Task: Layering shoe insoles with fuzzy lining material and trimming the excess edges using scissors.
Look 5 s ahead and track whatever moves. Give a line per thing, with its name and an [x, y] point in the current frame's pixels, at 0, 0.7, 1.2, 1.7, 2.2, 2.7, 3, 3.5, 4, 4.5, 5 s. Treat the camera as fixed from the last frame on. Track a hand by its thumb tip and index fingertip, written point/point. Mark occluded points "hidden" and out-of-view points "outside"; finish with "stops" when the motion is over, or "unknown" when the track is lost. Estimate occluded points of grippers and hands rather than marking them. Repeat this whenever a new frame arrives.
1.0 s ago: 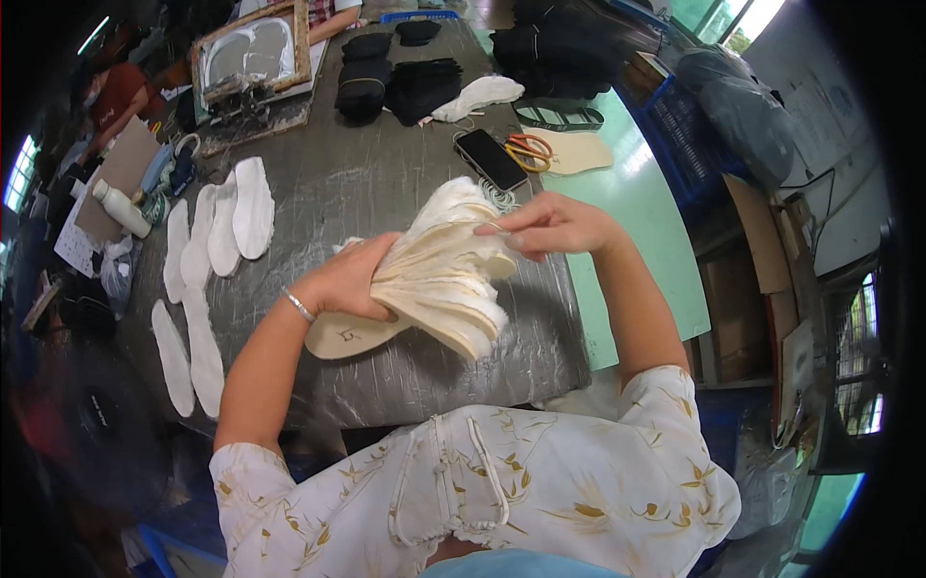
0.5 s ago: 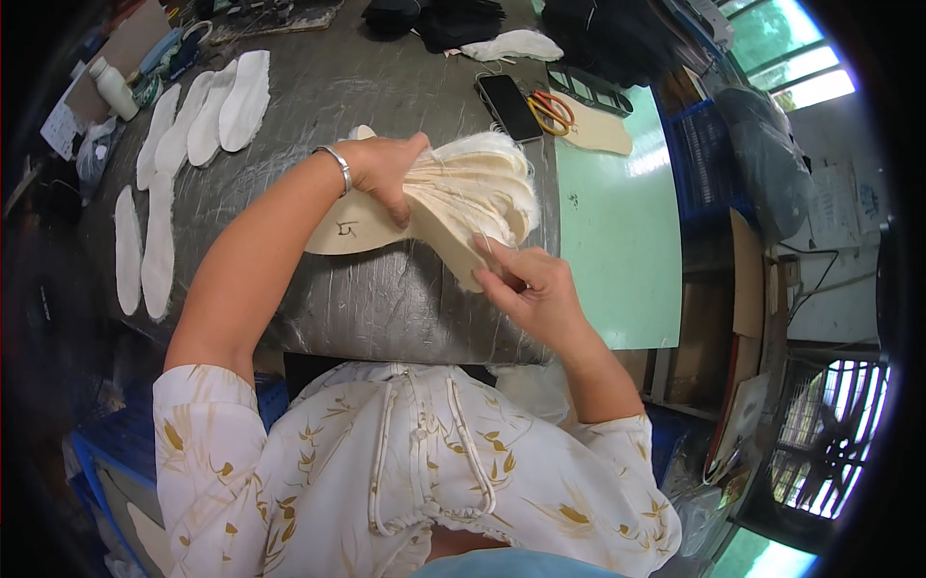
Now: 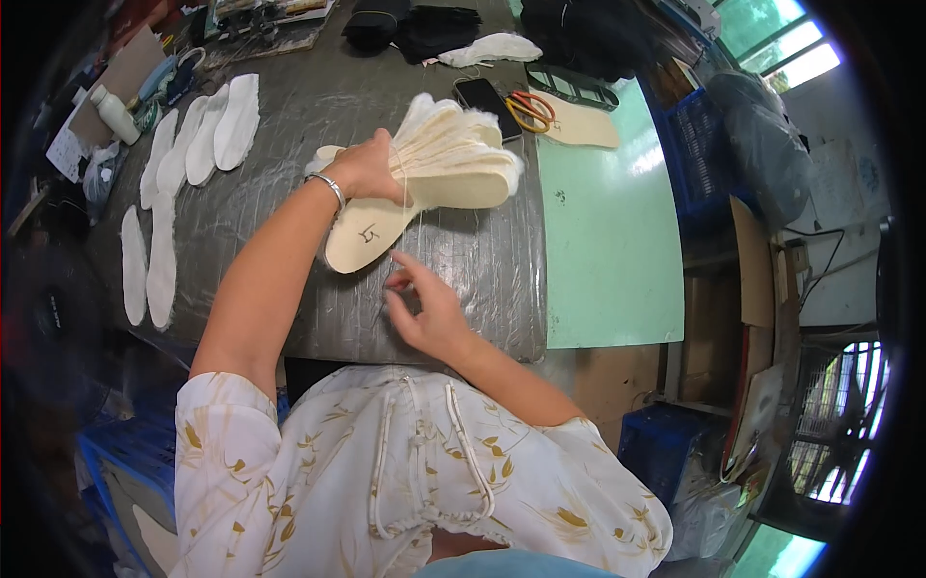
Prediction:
bundle of cream fuzzy-lined insoles: [412, 176] [630, 325] [596, 462] [634, 430] [490, 404] [520, 389] [492, 397] stops
clear plastic bag of insoles: [549, 379] [549, 379] [549, 379] [549, 379] [549, 379] [549, 379] [549, 375] [543, 371] [539, 370] [556, 377] [594, 393]
left hand: [401, 209]/[381, 154] [590, 319]/[603, 236] [582, 382]/[592, 356] [535, 366]/[545, 348] [528, 356]/[535, 348] [527, 359]/[536, 353] [530, 360]/[540, 357] [527, 363]/[538, 357] [532, 369]/[537, 359] [534, 378]/[540, 364] [542, 376]/[553, 372]
right hand: [403, 283]/[413, 243] [584, 329]/[588, 270] [597, 470]/[594, 453] [632, 429]/[640, 437] [494, 403]/[481, 396] [517, 390]/[505, 383] [450, 392]/[443, 396] [439, 401]/[448, 398] [421, 405]/[435, 400] [433, 400]/[430, 400] [469, 395]/[462, 396]

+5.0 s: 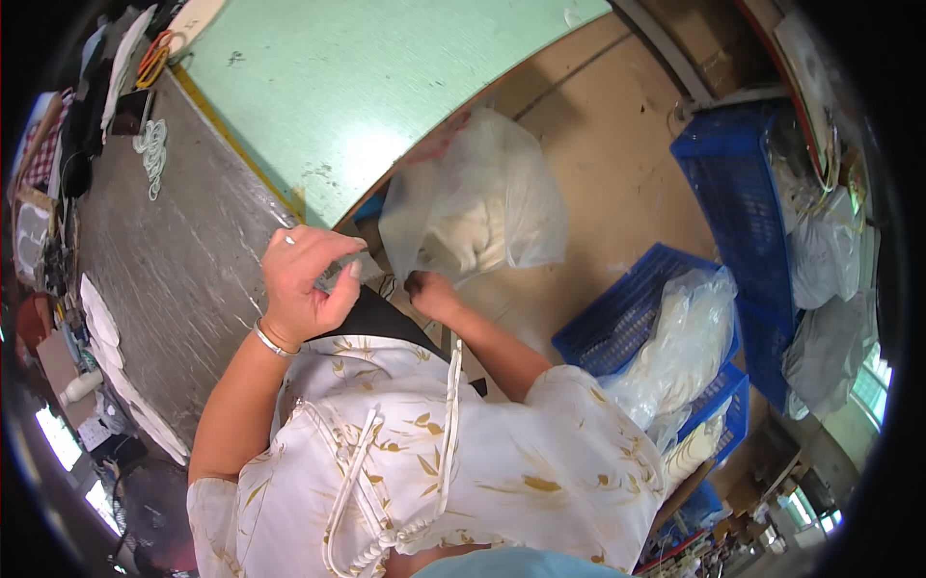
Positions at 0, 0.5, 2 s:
clear plastic bag of insoles: [475, 199] [401, 289] hidden
small stack of flat cream insoles: [195, 19] [195, 19] outside
left hand: [346, 261]/[353, 245] [302, 282]/[294, 249] [220, 362]/[193, 347]
right hand: [411, 281]/[411, 285] [450, 325]/[451, 324] outside

